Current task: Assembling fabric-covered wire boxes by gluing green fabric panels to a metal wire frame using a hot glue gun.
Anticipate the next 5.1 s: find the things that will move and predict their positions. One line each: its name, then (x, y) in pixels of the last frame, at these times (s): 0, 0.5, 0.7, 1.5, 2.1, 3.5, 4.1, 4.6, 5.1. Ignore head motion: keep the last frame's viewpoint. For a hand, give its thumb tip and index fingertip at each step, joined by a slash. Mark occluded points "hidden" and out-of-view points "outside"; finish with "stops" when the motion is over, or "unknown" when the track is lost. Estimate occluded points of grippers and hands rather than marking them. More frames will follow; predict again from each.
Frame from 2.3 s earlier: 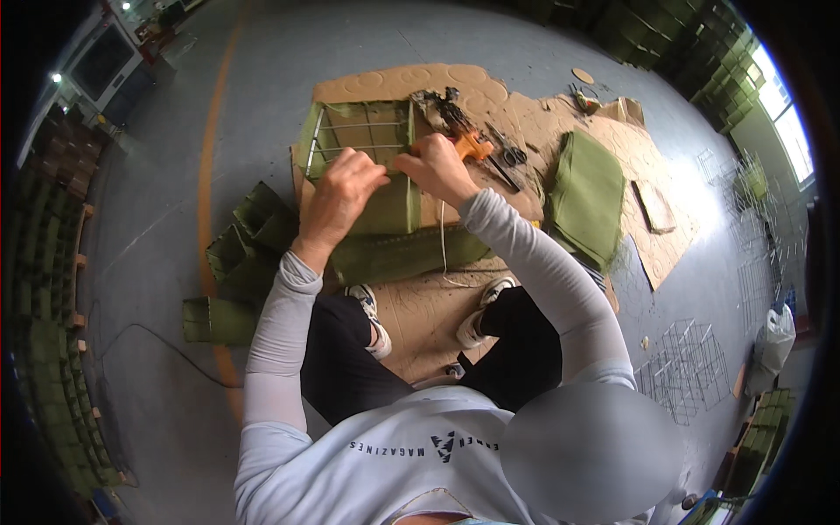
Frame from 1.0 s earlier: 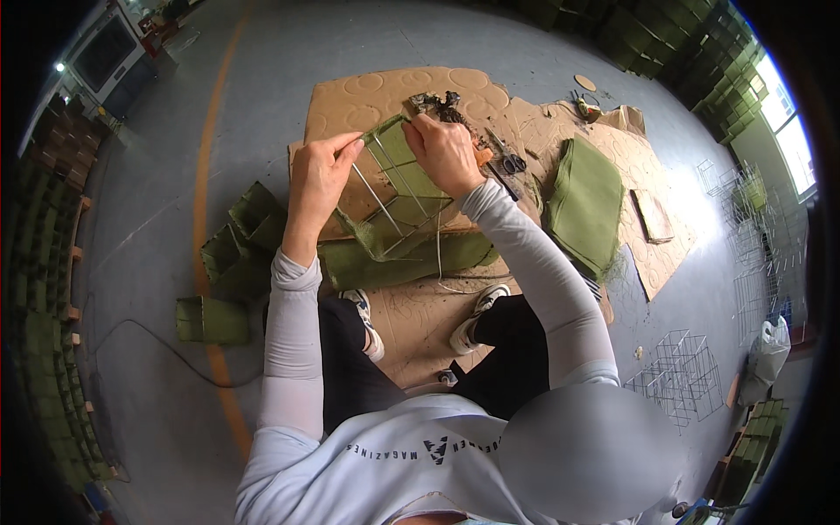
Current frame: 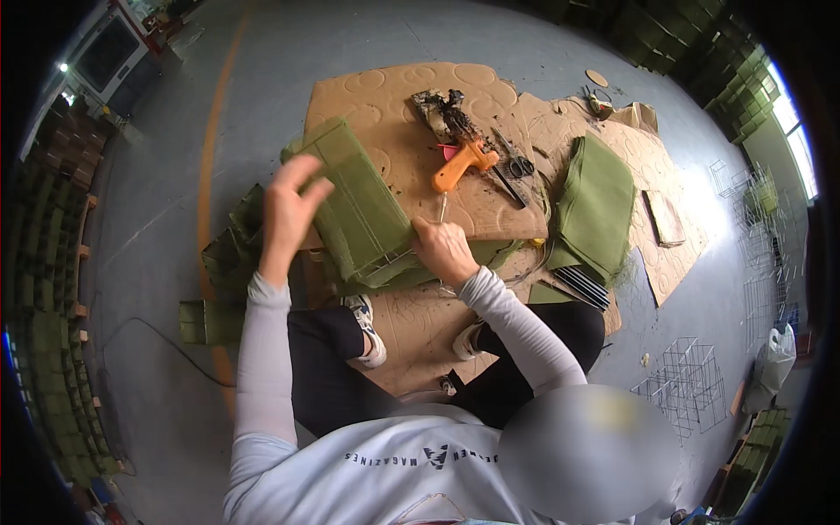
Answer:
green fabric-covered wire box: (357, 203) (341, 172) (366, 160) (363, 154) (370, 164) (365, 172) (393, 133) (403, 156) (404, 167)
left hand: (336, 202)/(327, 179) (277, 156)/(265, 145) (318, 204)/(289, 190) (370, 197)/(359, 187) (332, 187)/(330, 168) (349, 188)/(341, 183) (310, 173)/(325, 182) (313, 146)/(334, 158) (339, 164)/(340, 165)
right hand: (410, 236)/(420, 230) (429, 245)/(416, 208) (436, 244)/(423, 204) (444, 178)/(442, 167) (399, 145)/(403, 119) (380, 188)/(370, 171) (433, 70)/(430, 66) (492, 146)/(491, 142) (490, 166)/(495, 156)

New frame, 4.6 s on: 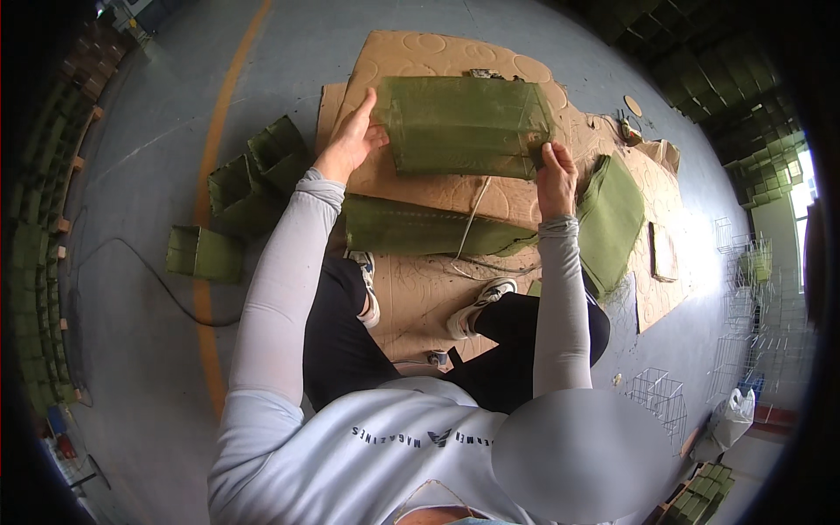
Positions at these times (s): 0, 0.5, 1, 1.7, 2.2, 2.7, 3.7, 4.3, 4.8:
left hand: (375, 89)/(389, 108) (393, 115)/(391, 116) (379, 102)/(387, 112) stops
right hand: (549, 143)/(549, 139) (544, 161)/(551, 153) (539, 162)/(538, 164) (529, 159)/(537, 166) (534, 163)/(540, 167) (541, 163)/(539, 167) (531, 166)/(540, 174) (535, 167)/(541, 170) (535, 166)/(539, 167)

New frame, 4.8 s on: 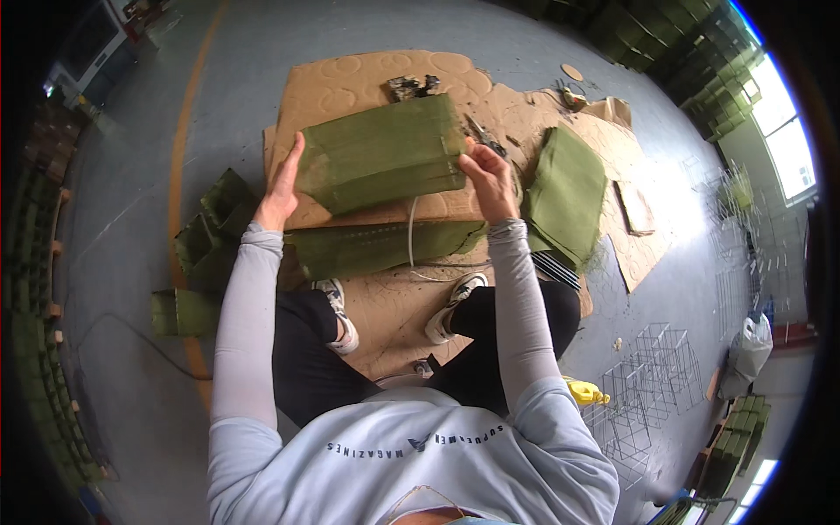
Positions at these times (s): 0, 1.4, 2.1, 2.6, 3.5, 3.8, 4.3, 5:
green fabric-covered wire box: (381, 154) (383, 119) (357, 133) (370, 128) (345, 139) (355, 138) (372, 120) (378, 172)
orange hot glue gun: (474, 140) (474, 140) (474, 140) (453, 137) (458, 134) (485, 125) (620, 134) (462, 287)
left hand: (296, 137)/(306, 139) (315, 159)/(327, 156) (344, 160)/(340, 142) (395, 148)/(368, 124) (318, 79)/(302, 81) (327, 88)/(300, 96) (325, 95)/(301, 117) (339, 167)/(322, 189)
right hand: (462, 158)/(467, 158) (459, 97)/(460, 98) (465, 111)/(463, 119) (418, 158)/(444, 173) (432, 150)/(438, 158) (457, 152)/(461, 147) (572, 126)/(561, 100) (444, 320)/(441, 296)

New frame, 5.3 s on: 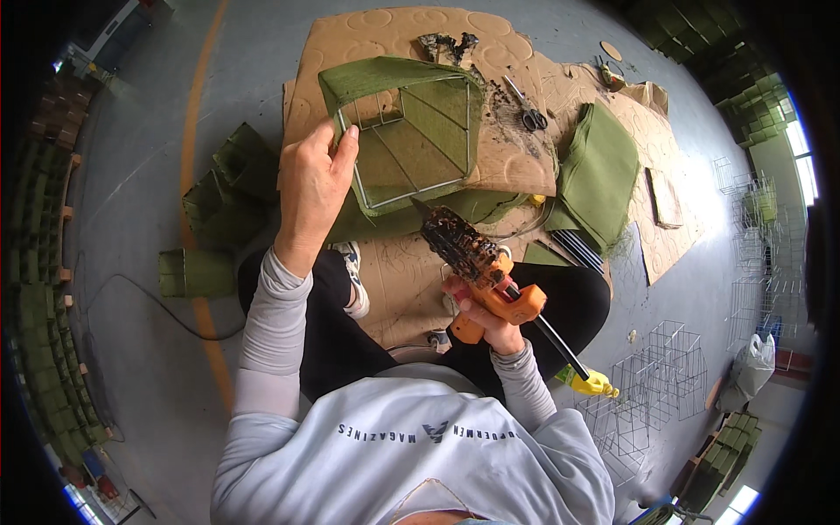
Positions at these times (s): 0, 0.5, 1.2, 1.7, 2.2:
orange hot glue gun: (483, 269) (446, 276) (441, 275) (448, 274) (457, 273)
right hand: (456, 303)/(456, 280) (427, 310)/(426, 293) (423, 312)/(424, 298) (427, 308)/(430, 298) (434, 303)/(437, 293)

